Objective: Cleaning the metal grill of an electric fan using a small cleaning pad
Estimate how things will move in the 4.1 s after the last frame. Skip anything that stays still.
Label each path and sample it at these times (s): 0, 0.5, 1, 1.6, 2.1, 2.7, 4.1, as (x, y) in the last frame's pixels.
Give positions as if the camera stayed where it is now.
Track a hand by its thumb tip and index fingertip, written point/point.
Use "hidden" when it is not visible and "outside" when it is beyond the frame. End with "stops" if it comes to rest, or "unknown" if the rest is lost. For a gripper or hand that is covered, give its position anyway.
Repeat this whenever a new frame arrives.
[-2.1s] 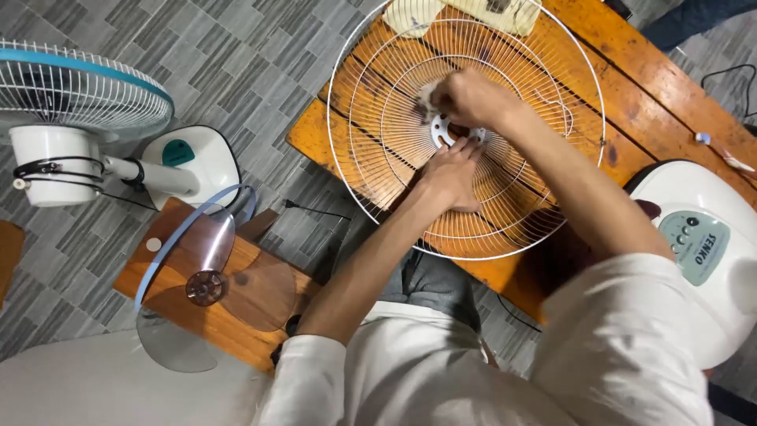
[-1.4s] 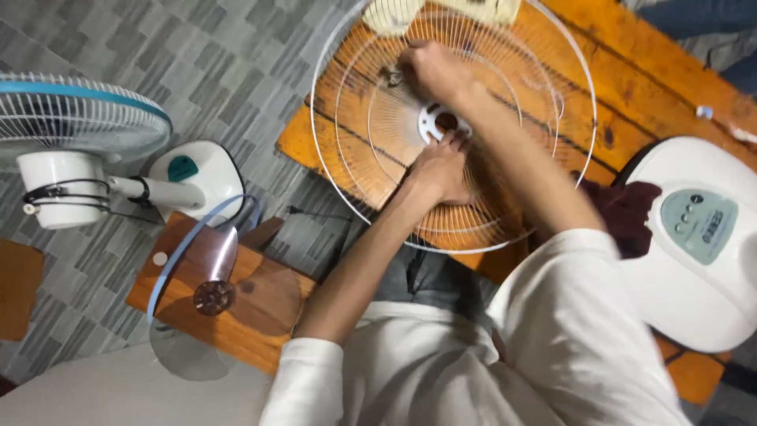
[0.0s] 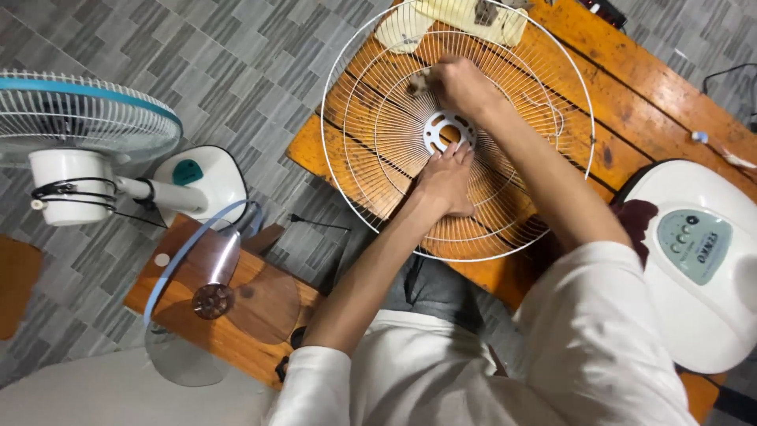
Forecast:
small gray cleaning pad: (419, 83) (427, 102) (438, 101) (450, 66) (416, 77) (430, 82) (431, 123)
left hand: (469, 212)/(470, 149) (465, 211)/(466, 150) (468, 213)/(470, 147) (471, 214)/(473, 151) (470, 213)/(469, 152) (471, 212)/(470, 148) (466, 195)/(452, 169)
right hand: (435, 78)/(437, 83) (423, 91)/(441, 104) (455, 96)/(452, 104) (465, 60)/(462, 67) (425, 67)/(418, 64) (431, 81)/(427, 81) (433, 115)/(434, 117)

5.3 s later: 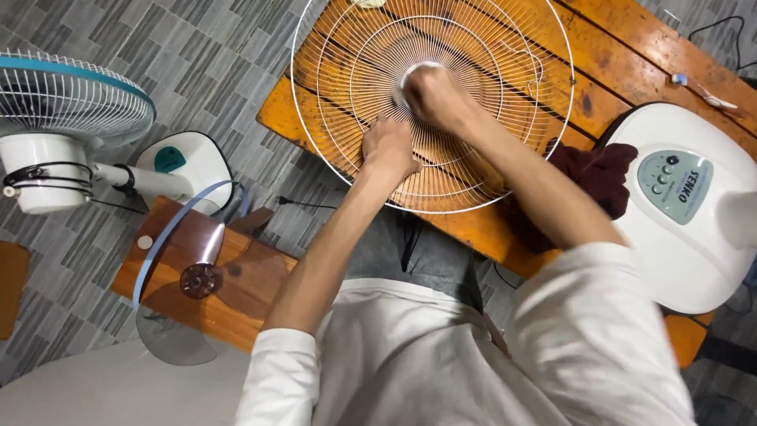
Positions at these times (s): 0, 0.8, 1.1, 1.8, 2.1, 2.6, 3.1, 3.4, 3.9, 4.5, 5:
small gray cleaning pad: (403, 92) (421, 89) (456, 72) (467, 65) (464, 72) (441, 84) (454, 35) (445, 33) (425, 75) (432, 70) (415, 37)
round white wire fan grill: (423, 89) (427, 90) (430, 92) (428, 97) (426, 104) stops
left hand: (417, 168)/(393, 144) (416, 170)/(395, 144) (417, 172)/(401, 144) (414, 179)/(395, 148) (416, 182)/(430, 109) (418, 182)/(435, 111) (421, 184)/(437, 112) (420, 184)/(435, 114) (416, 184)/(433, 114) (419, 187)/(434, 116) (423, 186)/(433, 116)
right hand: (411, 80)/(418, 100) (431, 84)/(422, 85) (474, 68)/(465, 73) (483, 72)/(470, 66) (476, 78)/(478, 84) (452, 90)/(460, 90) (451, 33)/(460, 59) (447, 36)/(454, 56) (433, 79)/(436, 90) (448, 81)/(445, 87) (421, 41)/(426, 46)

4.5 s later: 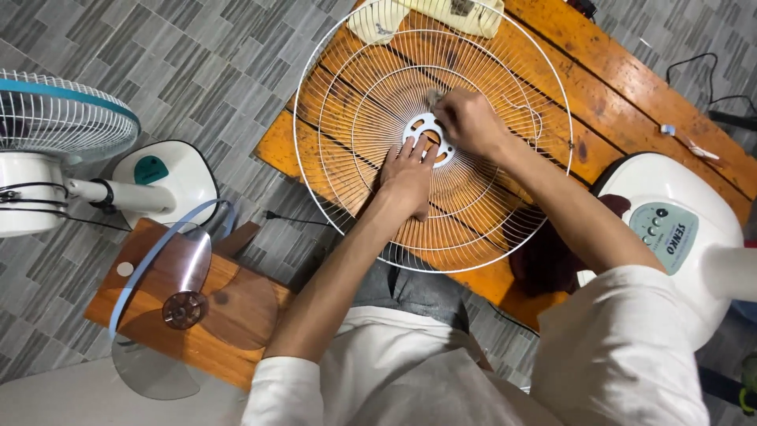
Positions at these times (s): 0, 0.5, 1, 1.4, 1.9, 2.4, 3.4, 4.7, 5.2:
small gray cleaning pad: (434, 101) (417, 64) (388, 75) (472, 95) (450, 114) (458, 99) (469, 69) (482, 120) (453, 124)
right hand: (449, 112)/(446, 119) (424, 69)/(428, 75) (393, 81)/(394, 90) (481, 99)/(488, 110) (456, 118)/(460, 119) (478, 106)/(474, 119) (481, 74)/(479, 78) (502, 128)/(495, 125) (473, 128)/(467, 136)

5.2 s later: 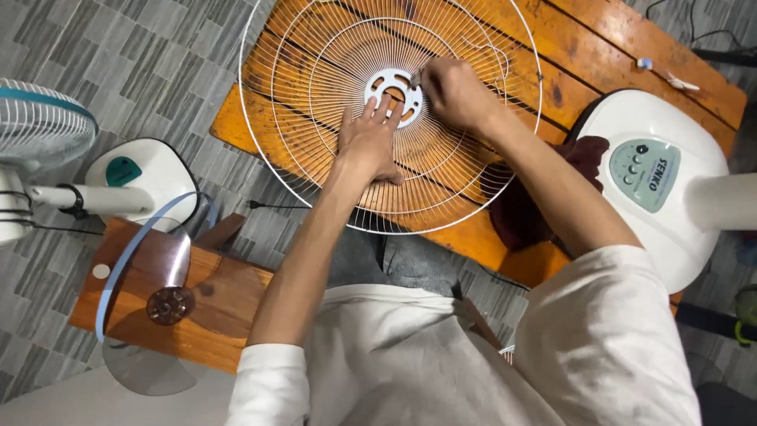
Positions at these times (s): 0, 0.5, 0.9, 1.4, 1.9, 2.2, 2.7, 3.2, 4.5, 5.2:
small gray cleaning pad: (418, 79) (430, 58) (401, 90) (450, 87) (431, 41) (430, 61) (411, 37) (443, 91) (420, 108) (428, 119)
left hand: (399, 184)/(399, 103) (400, 184)/(402, 101) (403, 183)/(400, 102) (404, 176)/(399, 102) (401, 175)/(397, 102) (398, 178)/(398, 98) (400, 176)/(397, 98) (401, 171)/(394, 98) stops
right hand: (439, 81)/(433, 90) (450, 64)/(443, 59) (419, 86)/(413, 93) (453, 109)/(456, 96) (433, 55)/(437, 57) (444, 67)/(447, 75) (418, 38)/(422, 48) (461, 99)/(458, 91) (431, 120)/(434, 120) (438, 129)/(439, 126)

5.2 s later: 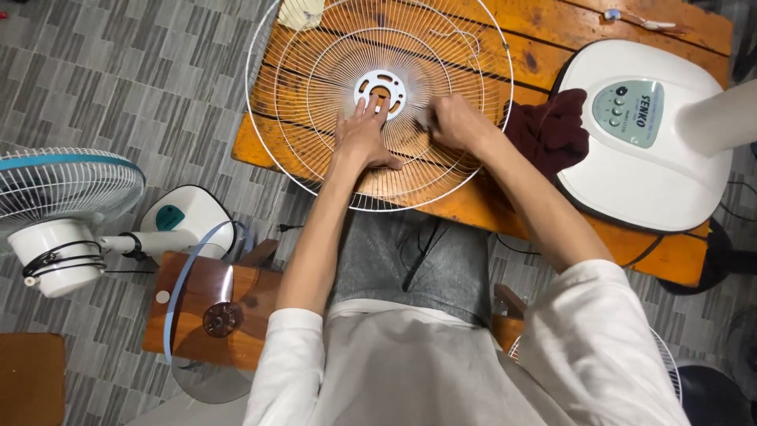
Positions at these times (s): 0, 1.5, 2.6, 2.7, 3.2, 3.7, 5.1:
small gray cleaning pad: (423, 118) (425, 99) (423, 69) (430, 73) (425, 133) (427, 138) (405, 147)
right hand: (435, 125)/(435, 122) (443, 97)/(448, 110) (437, 69)/(440, 79) (449, 70)/(452, 79) (445, 138)/(444, 131) (445, 137)/(443, 136) (427, 156)/(422, 152)

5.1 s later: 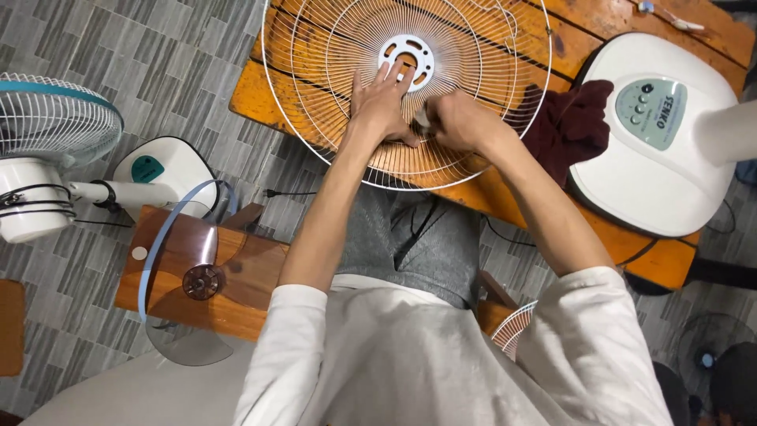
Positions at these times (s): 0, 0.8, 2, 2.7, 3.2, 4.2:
small gray cleaning pad: (421, 118) (412, 98) (404, 112) (403, 83) (399, 89) (382, 131)
left hand: (417, 147)/(412, 69) (414, 145)/(414, 65) (384, 94)/(402, 56) (376, 100)/(405, 63) (369, 106)/(405, 66) (377, 95)/(407, 64)
right hand: (443, 131)/(438, 126) (427, 110)/(425, 104) (424, 112)/(423, 118) (428, 80)/(421, 84) (413, 89)/(414, 91) (401, 129)/(400, 137)

